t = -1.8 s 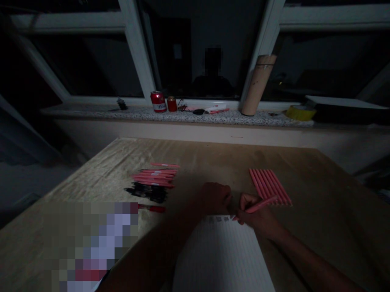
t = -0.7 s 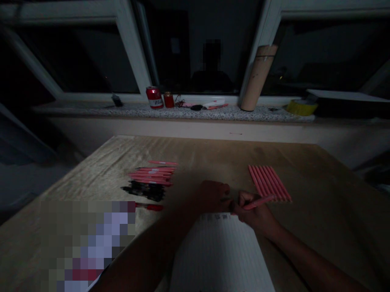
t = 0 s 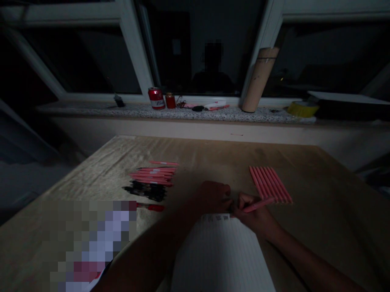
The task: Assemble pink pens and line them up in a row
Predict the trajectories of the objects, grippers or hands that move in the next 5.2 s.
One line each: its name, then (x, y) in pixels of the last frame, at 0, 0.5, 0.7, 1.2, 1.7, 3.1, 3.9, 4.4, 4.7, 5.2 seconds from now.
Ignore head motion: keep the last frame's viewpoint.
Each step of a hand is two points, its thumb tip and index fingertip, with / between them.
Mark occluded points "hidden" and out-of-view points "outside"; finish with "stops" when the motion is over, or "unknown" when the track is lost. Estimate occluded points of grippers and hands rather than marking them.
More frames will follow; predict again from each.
pink pen: (255, 206) (256, 207) (259, 204) (257, 202) (253, 209) (233, 198) (247, 191) (296, 184) (293, 187) (291, 187)
left hand: (231, 204)/(228, 196) (231, 203)/(228, 196) (233, 203)/(227, 196) (232, 202)/(226, 197) (230, 203)/(225, 198) (207, 189)/(208, 191) (206, 188)/(205, 181) (208, 192)/(206, 183) (209, 192)/(207, 184) (209, 193)/(207, 186)
right hand: (234, 207)/(245, 213) (233, 209)/(245, 215) (236, 209)/(248, 215) (233, 209)/(246, 215) (235, 211)/(248, 217) (251, 179)/(235, 185) (250, 197)/(248, 194) (292, 191)/(290, 191) stops

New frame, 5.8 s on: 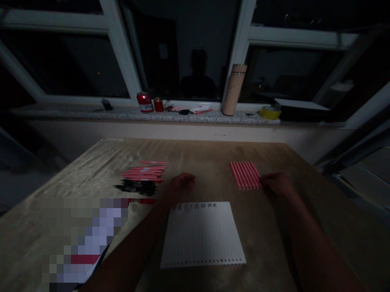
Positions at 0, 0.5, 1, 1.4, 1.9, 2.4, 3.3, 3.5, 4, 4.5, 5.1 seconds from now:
pink pen with white label: hidden hidden hidden hidden hidden hidden hidden hidden hidden (168, 166) (189, 175)
left hand: (195, 185)/(194, 180) (195, 185)/(194, 181) (194, 185)/(194, 180) (194, 185)/(194, 181) (194, 185)/(194, 181) (194, 184)/(194, 180) (175, 178)/(177, 174) (161, 180)/(165, 174) (164, 177)/(166, 176) (171, 164)/(172, 161) (202, 188)/(206, 182)
right hand: (262, 180)/(261, 180) (262, 179)/(261, 181) (262, 179)/(261, 181) (262, 180)/(261, 181) (261, 178)/(261, 181) (254, 170)/(253, 175) (204, 192)/(205, 196) (204, 192)/(205, 196) (203, 192)/(204, 195) (203, 192)/(203, 195) (203, 191)/(200, 186)

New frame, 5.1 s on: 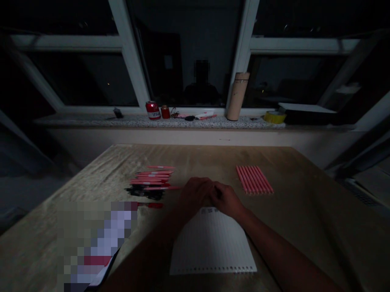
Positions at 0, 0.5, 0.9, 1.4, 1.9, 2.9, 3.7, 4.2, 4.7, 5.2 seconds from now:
pink pen with white label: (196, 179) (214, 187) (211, 183) (212, 179) (213, 181) (213, 177) stops
left hand: (209, 192)/(213, 185) (208, 191)/(211, 184) (199, 191)/(201, 188) (189, 185)/(192, 181) (183, 184)/(188, 180) (196, 183)/(197, 181) stops
right hand: (210, 194)/(207, 190) (212, 189)/(209, 189) (213, 186)/(211, 186) (221, 177)/(221, 181) (221, 178)/(221, 181) (231, 170)/(222, 174) (228, 174)/(224, 174) (230, 172)/(225, 174) (229, 173)/(225, 175) (227, 174)/(224, 175)

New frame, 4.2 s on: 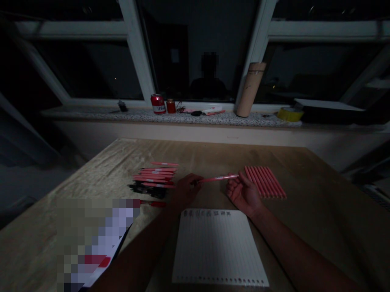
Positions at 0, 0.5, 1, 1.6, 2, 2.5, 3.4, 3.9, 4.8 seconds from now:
pink pen with white label: (219, 178) (218, 179) (217, 179) (217, 179) (215, 179) (217, 184) (213, 187) stops
left hand: (202, 184)/(203, 182) (202, 182)/(203, 183) (201, 182)/(202, 182) (200, 182)/(202, 182) (199, 182)/(200, 182) (200, 185)/(201, 185) (203, 188)/(203, 190) stops
right hand: (239, 173)/(233, 175) (238, 174)/(234, 176) (235, 175)/(233, 177) (235, 175)/(232, 176) (231, 176)/(230, 178) (222, 186)/(220, 185) (215, 190)/(211, 188) stops

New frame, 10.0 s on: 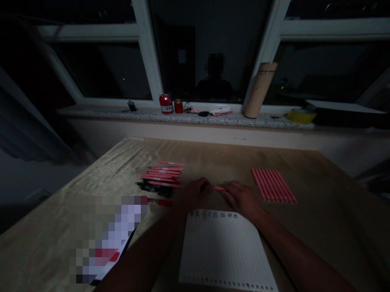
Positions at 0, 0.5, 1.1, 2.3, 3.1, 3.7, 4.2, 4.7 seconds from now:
short pink pen end piece: hidden hidden (211, 186) (198, 182) (202, 178) (196, 170) (197, 176) (198, 174)
left hand: (212, 187)/(209, 191) (211, 185)/(206, 193) (206, 181)/(202, 191) (204, 181)/(199, 185) (206, 181)/(204, 180) (200, 173)/(201, 177) (204, 177)/(202, 181) (203, 174)/(201, 181)

